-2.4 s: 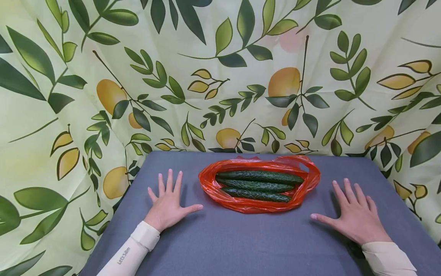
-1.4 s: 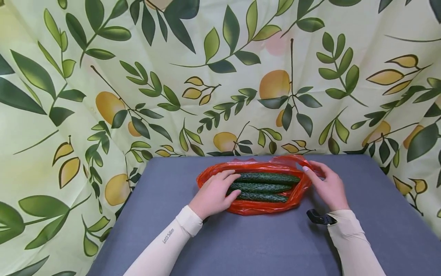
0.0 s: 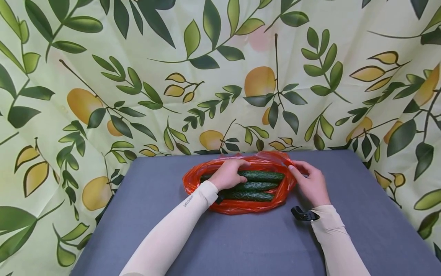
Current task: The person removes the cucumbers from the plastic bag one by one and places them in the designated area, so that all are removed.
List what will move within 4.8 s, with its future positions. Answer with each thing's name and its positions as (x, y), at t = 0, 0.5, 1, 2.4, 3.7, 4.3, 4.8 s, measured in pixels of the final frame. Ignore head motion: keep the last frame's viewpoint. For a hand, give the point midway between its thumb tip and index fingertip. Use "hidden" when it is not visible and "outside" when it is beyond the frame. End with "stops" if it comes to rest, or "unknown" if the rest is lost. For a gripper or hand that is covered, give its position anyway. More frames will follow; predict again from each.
dark green cucumber: (243, 176) (243, 176) (243, 177) (237, 199) (229, 224) (230, 221) (231, 220)
left hand: (252, 172) (251, 176) (251, 176) (239, 200) (233, 227) (235, 224) (243, 190)

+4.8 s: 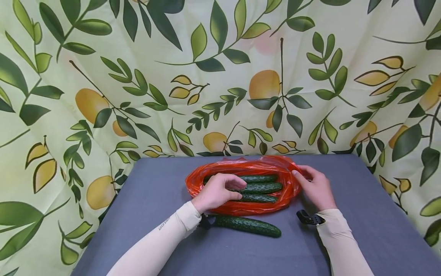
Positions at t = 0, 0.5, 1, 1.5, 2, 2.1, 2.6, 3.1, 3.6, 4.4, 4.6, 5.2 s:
dark green cucumber: (248, 179) (248, 179) (248, 179) (247, 178) (245, 178) (244, 178) (244, 177) (245, 176) (247, 177) (251, 198) (242, 212) (233, 240)
left hand: (247, 192) (248, 177) (251, 176) (251, 179) (252, 179) (251, 180) (252, 179) (254, 176) (259, 178) (260, 198) (252, 214) (243, 244)

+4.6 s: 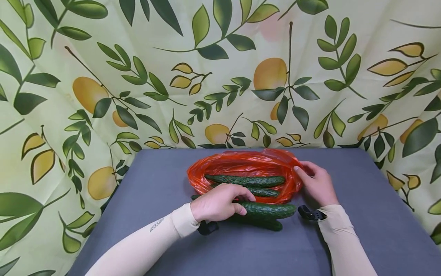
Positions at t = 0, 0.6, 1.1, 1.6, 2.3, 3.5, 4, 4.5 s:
dark green cucumber: (244, 208) (234, 235) stops
left hand: (254, 210) (244, 239) (244, 237) (244, 235) (247, 233) (252, 177) (256, 181) (255, 182)

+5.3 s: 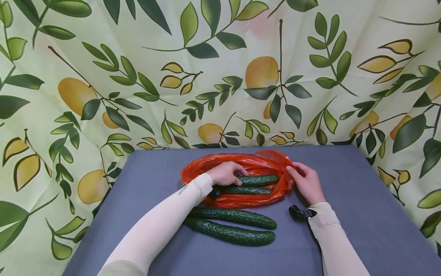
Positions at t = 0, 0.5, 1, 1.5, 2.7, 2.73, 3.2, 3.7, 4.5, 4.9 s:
dark green cucumber: (241, 181) (243, 179) (250, 175) (259, 187) (232, 221) stops
left hand: (248, 182) (248, 179) (254, 175) (261, 187) (236, 222) (236, 222) (235, 224) (236, 224) (242, 203) (244, 185)

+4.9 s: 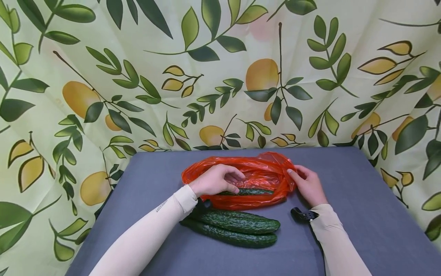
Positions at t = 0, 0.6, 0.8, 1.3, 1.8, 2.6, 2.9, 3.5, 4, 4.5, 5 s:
shorter dark green cucumber: (242, 192) (242, 192) (242, 192) (242, 192) (243, 191) (243, 191) (243, 191) (242, 187) (243, 189) (242, 186) (244, 178)
left hand: (244, 187) (249, 186) (252, 189) (251, 191) (249, 192) (248, 194) (249, 193) (248, 188) (250, 191) (247, 188) (244, 177)
right hand: (292, 168) (293, 168) (293, 168) (292, 169) (292, 169) (292, 169) (292, 169) (291, 169) (283, 172) (287, 176) (286, 177)

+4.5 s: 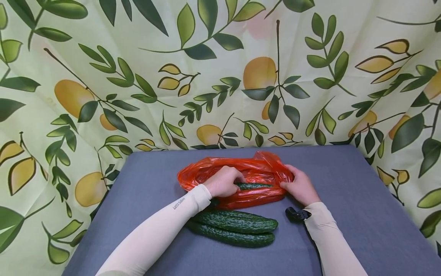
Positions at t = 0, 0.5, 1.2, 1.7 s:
shorter dark green cucumber: (240, 186) (241, 177) (255, 171) (233, 197)
left hand: (245, 188) (241, 177) (255, 170) (236, 199)

